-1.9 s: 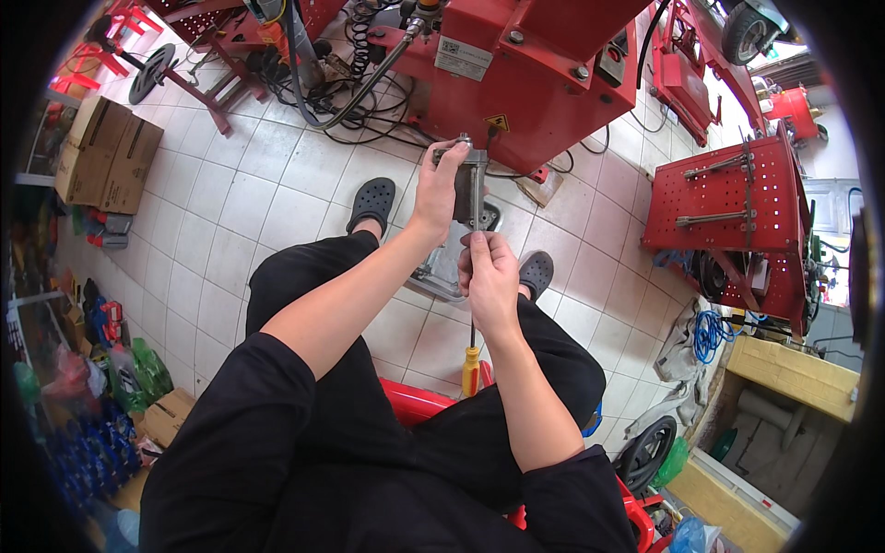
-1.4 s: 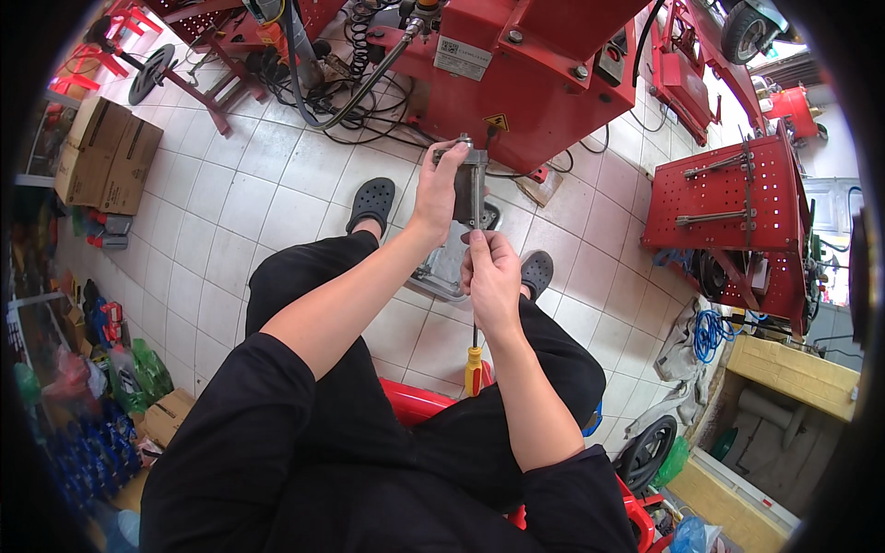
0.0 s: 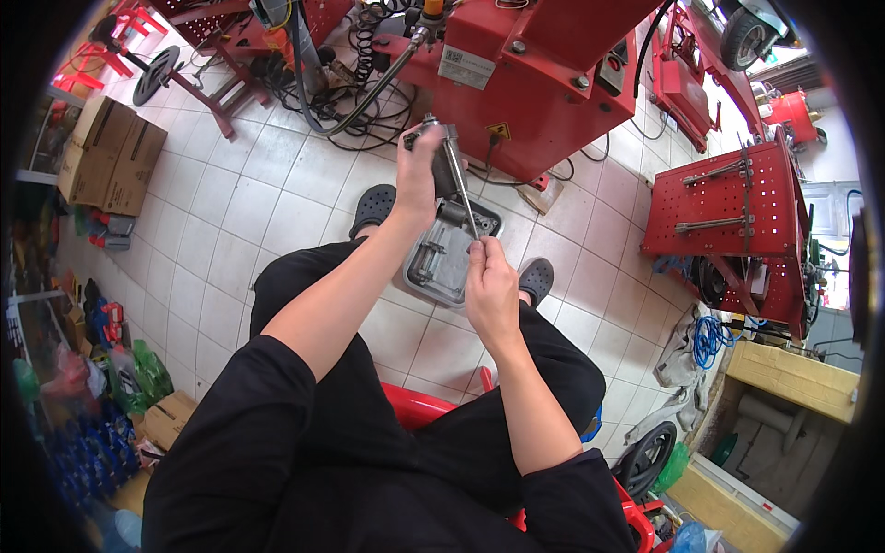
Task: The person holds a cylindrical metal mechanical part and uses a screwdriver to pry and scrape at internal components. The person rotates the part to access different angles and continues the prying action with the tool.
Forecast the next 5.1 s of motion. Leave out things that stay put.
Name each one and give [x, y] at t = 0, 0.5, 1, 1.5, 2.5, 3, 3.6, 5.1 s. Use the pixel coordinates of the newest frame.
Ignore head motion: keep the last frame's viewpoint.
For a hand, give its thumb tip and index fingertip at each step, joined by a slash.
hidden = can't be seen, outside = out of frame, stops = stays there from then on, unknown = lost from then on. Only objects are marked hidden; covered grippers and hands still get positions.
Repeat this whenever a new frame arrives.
cylindrical gray metal starter motor: [442, 160] [442, 162] [445, 166] [447, 166] [448, 165] [439, 162] [474, 189] [458, 220]
long screwdriver with yellow and red handle: [481, 256] [471, 259] [482, 260] [472, 261] [462, 267] [492, 259] [479, 297] [453, 294]
left hand: [433, 129]/[447, 135] [408, 126]/[446, 136] [414, 130]/[447, 139] [419, 130]/[451, 141] [417, 128]/[454, 138] [394, 134]/[443, 134] [447, 155]/[480, 167] [429, 183]/[460, 199]
right hand: [477, 245]/[477, 249] [467, 247]/[459, 268] [475, 239]/[474, 264] [468, 239]/[460, 271] [464, 239]/[462, 276] [486, 243]/[487, 264] [474, 273]/[475, 276] [451, 288]/[454, 295]

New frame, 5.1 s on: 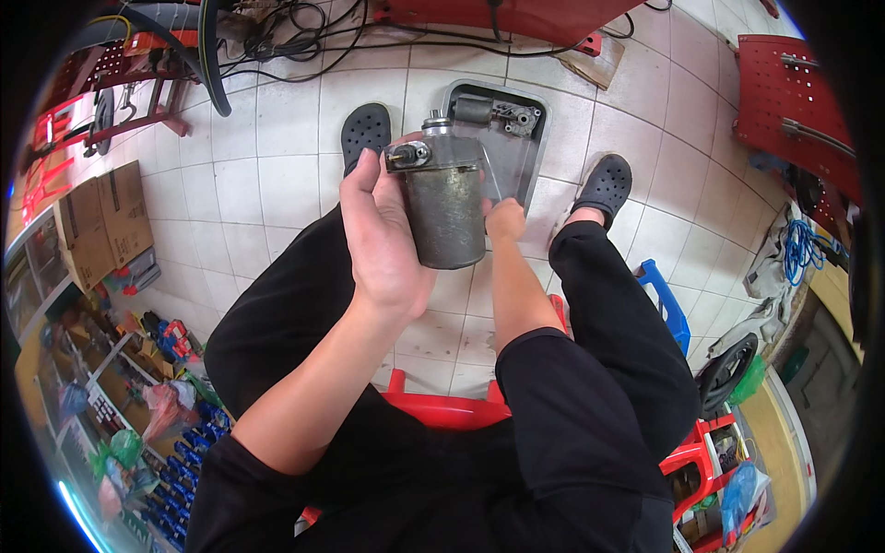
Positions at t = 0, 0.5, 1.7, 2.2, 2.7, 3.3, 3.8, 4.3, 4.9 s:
cylindrical gray metal starter motor: [442, 194] [497, 188] [474, 184] [495, 191] [479, 196] [480, 203] [369, 95] [354, 93] [335, 95]
long screwdriver with yellow and red handle: [502, 210] hidden [623, 207] [589, 219] [576, 237] [583, 234] [503, 291] [500, 286] [507, 305]
left hand: [356, 154]/[441, 142] [420, 136]/[510, 131] [433, 134]/[501, 132] [435, 133]/[461, 127] [418, 145]/[438, 123] [409, 150]/[439, 126] [289, 93]/[366, 56] [275, 96]/[344, 54] [254, 105]/[289, 77]
right hand: [498, 203]/[505, 210] [506, 193]/[519, 190] [518, 185]/[522, 164] [514, 191]/[517, 172] [513, 204]/[522, 183] [496, 225]/[527, 219] [481, 283]/[492, 277] [476, 282]/[490, 286] [481, 294]/[518, 284]

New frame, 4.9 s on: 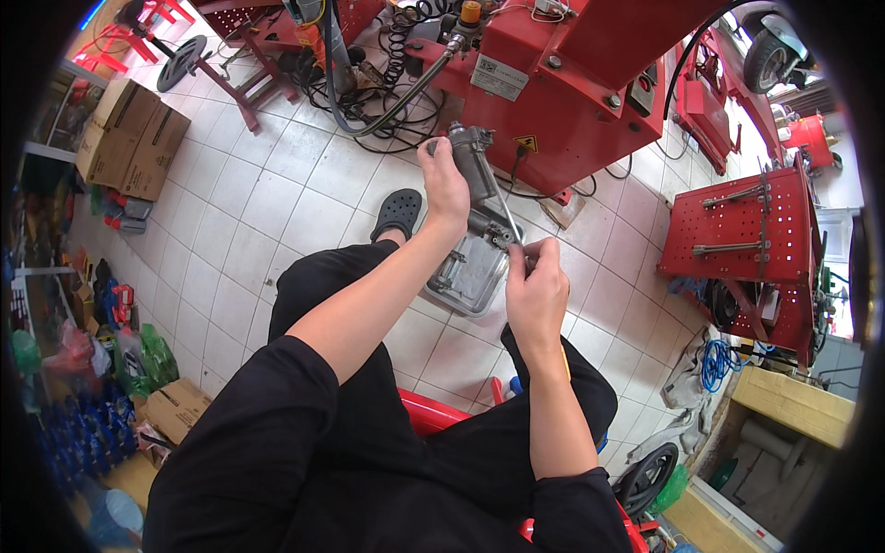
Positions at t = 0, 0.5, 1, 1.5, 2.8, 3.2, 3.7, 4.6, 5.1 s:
cylindrical gray metal starter motor: [470, 162] [476, 166] [479, 168] [486, 171] [471, 157] [472, 160] [474, 160] stops
long screwdriver with yellow and red handle: [526, 260] [513, 262] [506, 264] [507, 269] [510, 265] [508, 266] stops
left hand: [441, 142]/[449, 141] [446, 141]/[453, 141] [450, 140]/[455, 140] [457, 144]/[463, 142] [499, 152]/[460, 138] [504, 157]/[458, 139] [508, 162]/[461, 141] stops
right hand: [519, 248]/[530, 254] [510, 248]/[509, 260] [503, 248]/[501, 260] [505, 245]/[500, 256] [502, 256]/[512, 260] [502, 252]/[505, 259] [500, 254]/[499, 263] [498, 255]/[496, 263] [493, 256]/[493, 266]

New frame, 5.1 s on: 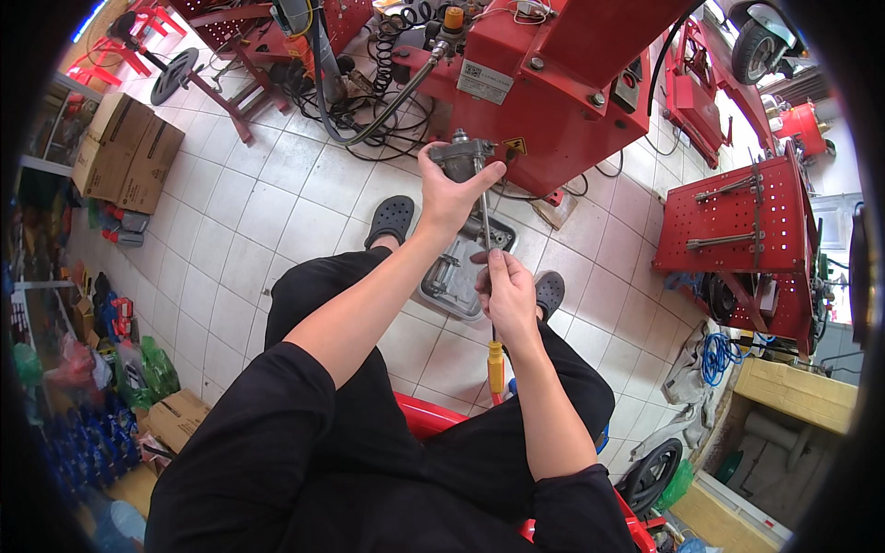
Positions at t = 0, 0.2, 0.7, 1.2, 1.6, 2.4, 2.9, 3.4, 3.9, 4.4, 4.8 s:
cylindrical gray metal starter motor: [465, 167] [466, 167] [466, 168] [469, 171] [465, 171] [440, 154] [445, 156] stops
left hand: [496, 168]/[448, 147] [496, 168]/[449, 147] [497, 169]/[452, 148] [504, 180]/[458, 150] [493, 175]/[456, 153] [474, 152]/[432, 139] [484, 156]/[428, 136] [486, 156]/[433, 133] [490, 163]/[435, 138] [489, 160]/[438, 134] [459, 139]/[439, 136]
right hand: [482, 257]/[482, 268] [486, 253]/[486, 261] [486, 253]/[484, 260] [488, 251]/[487, 261] [475, 257]/[478, 262] [477, 261]/[471, 287] [495, 254]/[495, 271] [485, 255]/[482, 283] [496, 251]/[491, 270] [488, 249]/[482, 278] [488, 256]/[492, 275]

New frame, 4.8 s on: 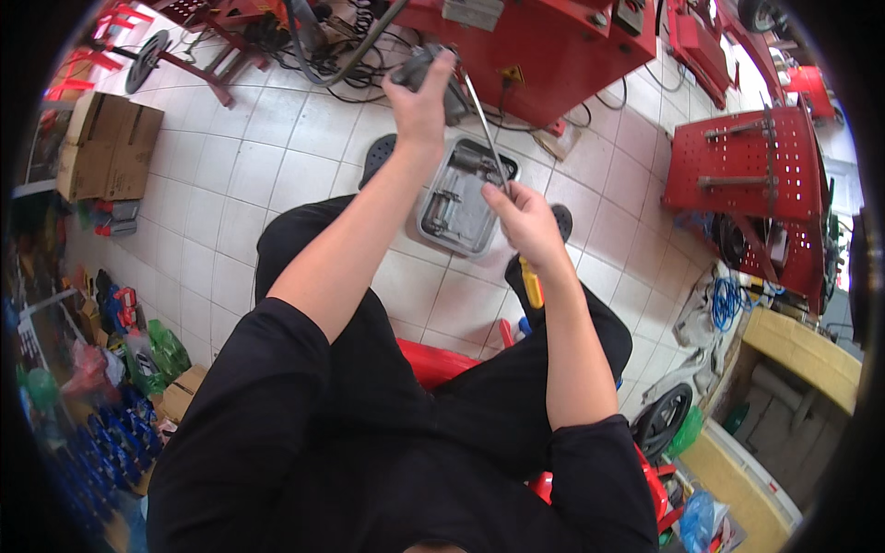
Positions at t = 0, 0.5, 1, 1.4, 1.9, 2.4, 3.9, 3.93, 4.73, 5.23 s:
cylindrical gray metal starter motor: [436, 84] [487, 125] [497, 153] [467, 158] [480, 164] [489, 137] [445, 218] stops
long screwdriver with yellow and red handle: [506, 187] [525, 199] [480, 255] [461, 249] [467, 243] [516, 208] [513, 246] [516, 243] [488, 237] [487, 237]
left hand: [449, 60]/[427, 61] [506, 111]/[497, 105] [497, 127]/[508, 139] [465, 145]/[479, 156] [487, 154]/[495, 169] [487, 111]/[506, 133] [438, 208]/[463, 196] [439, 207]/[463, 195] [444, 199]/[453, 195] [439, 199]/[461, 202]
right hand: [490, 184]/[496, 205] [515, 177]/[508, 191] [476, 238]/[480, 237] [461, 239]/[465, 239] [461, 239]/[466, 243] [508, 180]/[507, 181] [480, 216]/[484, 212] [481, 215]/[485, 211] [470, 211]/[478, 203] [469, 214]/[475, 208]

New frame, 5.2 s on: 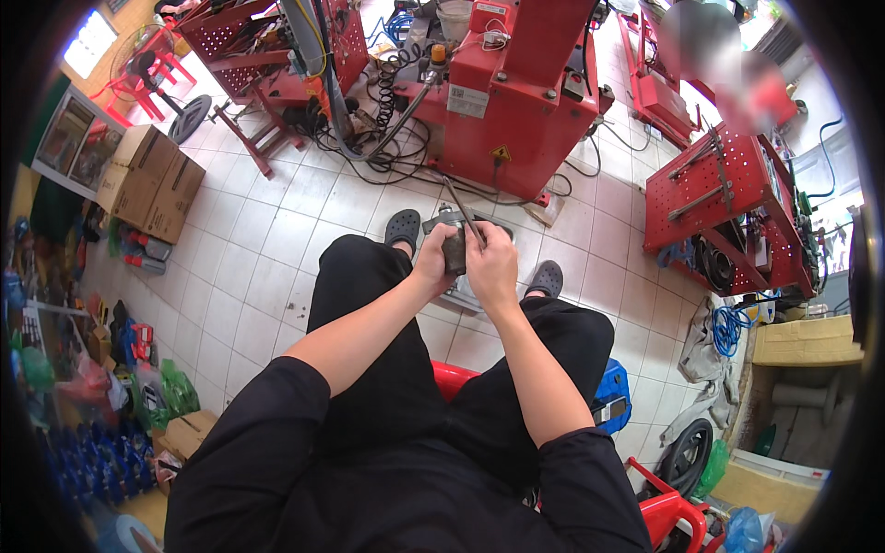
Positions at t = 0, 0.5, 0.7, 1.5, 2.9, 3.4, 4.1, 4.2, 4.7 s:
cylindrical gray metal starter motor: [452, 241] [434, 224] [409, 209] stops
long screwdriver with yellow and red handle: [484, 246] [508, 240] [479, 254] [475, 261] [491, 267] [497, 270] [491, 269] [489, 269] [471, 262]
left hand: [449, 228]/[465, 231] [414, 202]/[446, 209] [375, 186]/[415, 192] [380, 184]/[417, 191] [414, 189]/[423, 193] [414, 190]/[424, 193] [408, 187]/[420, 193] [398, 184]/[418, 193] [379, 183]/[413, 192]
right hand: [470, 228]/[474, 228] [491, 218]/[494, 223] [459, 243]/[472, 256] [461, 255]/[470, 262] [469, 254]/[480, 262] [473, 251]/[488, 256] [469, 253]/[486, 246] [469, 253]/[483, 247] [461, 249]/[468, 253]

